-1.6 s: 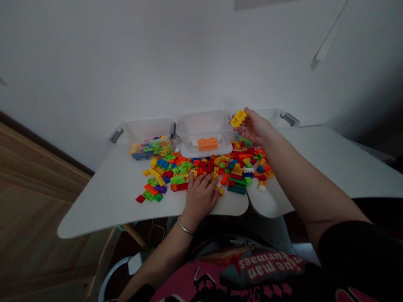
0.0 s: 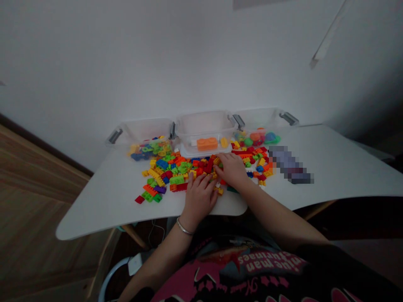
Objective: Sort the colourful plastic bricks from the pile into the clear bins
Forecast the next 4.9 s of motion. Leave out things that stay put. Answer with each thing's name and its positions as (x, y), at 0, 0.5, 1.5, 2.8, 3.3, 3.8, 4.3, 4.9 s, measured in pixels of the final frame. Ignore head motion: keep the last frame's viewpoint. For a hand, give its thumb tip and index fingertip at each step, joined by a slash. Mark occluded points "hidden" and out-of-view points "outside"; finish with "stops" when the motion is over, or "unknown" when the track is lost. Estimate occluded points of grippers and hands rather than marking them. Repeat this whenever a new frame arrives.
small yellow brick: (217, 162) (218, 164) (237, 117) (221, 144) stops
yellow brick: hidden hidden hidden hidden (238, 162) (239, 162) (251, 140) (228, 111)
right hand: (215, 165)/(215, 156) (216, 167)/(215, 161) (234, 121)/(235, 115) (225, 123)/(224, 122) (234, 166)/(233, 161) (238, 164)/(239, 159) (252, 143)/(254, 139) (230, 112)/(231, 108)

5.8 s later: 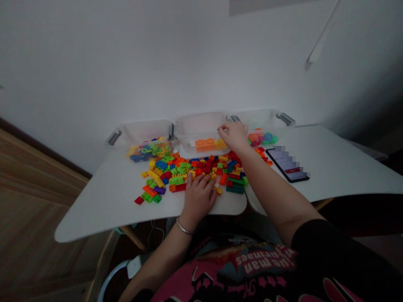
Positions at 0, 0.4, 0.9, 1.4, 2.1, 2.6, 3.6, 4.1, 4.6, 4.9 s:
chunky yellow brick: hidden hidden hidden hidden (262, 173) (264, 174) (244, 113) (215, 122) (216, 144) (216, 144)
right hand: (220, 128)/(220, 130) (248, 133)/(246, 130) (261, 164)/(261, 158) (259, 169)/(259, 165) (266, 170)/(264, 168) (266, 176)/(263, 171) (241, 119)/(244, 112) (216, 125)/(218, 123) (218, 127)/(218, 125) (222, 143)/(219, 140)

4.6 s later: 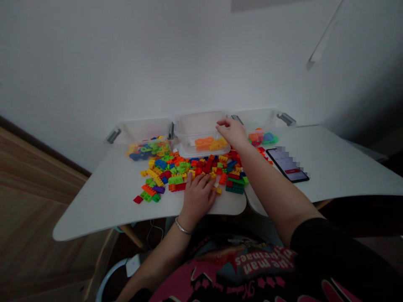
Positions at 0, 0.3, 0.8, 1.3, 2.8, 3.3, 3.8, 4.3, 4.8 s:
small orange-red brick: hidden hidden hidden (218, 157) (223, 113) (215, 136) stops
right hand: (218, 126)/(218, 124) (222, 143)/(219, 139) (217, 162)/(208, 156) (217, 160)/(217, 157) (221, 114)/(221, 112) (220, 123)/(219, 120) (215, 146)/(211, 144) (210, 172)/(209, 160) (208, 171)/(209, 159)

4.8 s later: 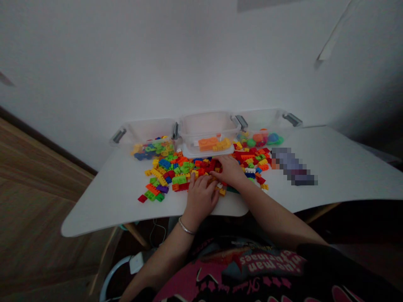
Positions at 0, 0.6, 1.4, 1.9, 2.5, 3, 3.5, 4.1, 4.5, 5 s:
red brick: (215, 164) (240, 125) (217, 137) stops
small blue brick: hidden hidden hidden (236, 163) (237, 163) (238, 162) (247, 144) (226, 121) (218, 130) (215, 144)
right hand: (211, 172)/(213, 159) (236, 133)/(245, 121) (222, 124)/(224, 120) (230, 147)/(229, 142) (236, 168)/(237, 164) (234, 165)/(238, 158) (251, 142)/(247, 140) (223, 123)/(224, 117) (219, 127)/(221, 124) (237, 138)/(235, 134)

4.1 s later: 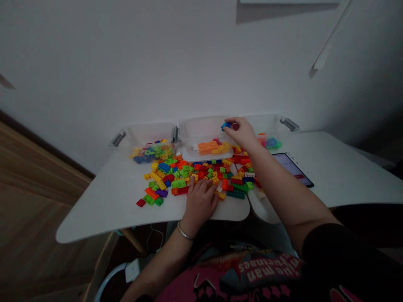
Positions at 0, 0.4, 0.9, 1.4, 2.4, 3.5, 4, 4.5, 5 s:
small blue brick: (225, 126) (218, 134) (215, 148) stops
small lime green brick: hidden hidden hidden (228, 173) (226, 167) (229, 125) (226, 145) stops
right hand: (223, 128)/(224, 122) (219, 131)/(221, 128) (237, 142)/(235, 139) (223, 175)/(223, 166) (226, 169)/(225, 164) (229, 126)/(229, 122) (227, 132)/(225, 128) (249, 162)/(246, 160) (249, 172)/(250, 164)

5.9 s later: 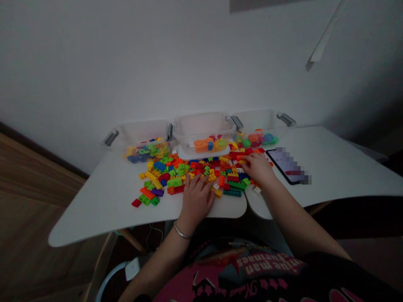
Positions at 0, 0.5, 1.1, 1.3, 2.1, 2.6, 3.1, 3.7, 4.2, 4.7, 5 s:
small yellow brick: (242, 162) (241, 162) (247, 145) (247, 128) (221, 127) (216, 144) stops
right hand: (242, 163)/(241, 159) (240, 164)/(242, 161) (243, 147)/(251, 145) (242, 131)/(248, 127) (222, 128)/(223, 122) (239, 146)/(237, 141) (242, 165)/(238, 162) (241, 165)/(240, 161) (243, 165)/(240, 162) (244, 158)/(242, 154) (241, 164)/(241, 161)

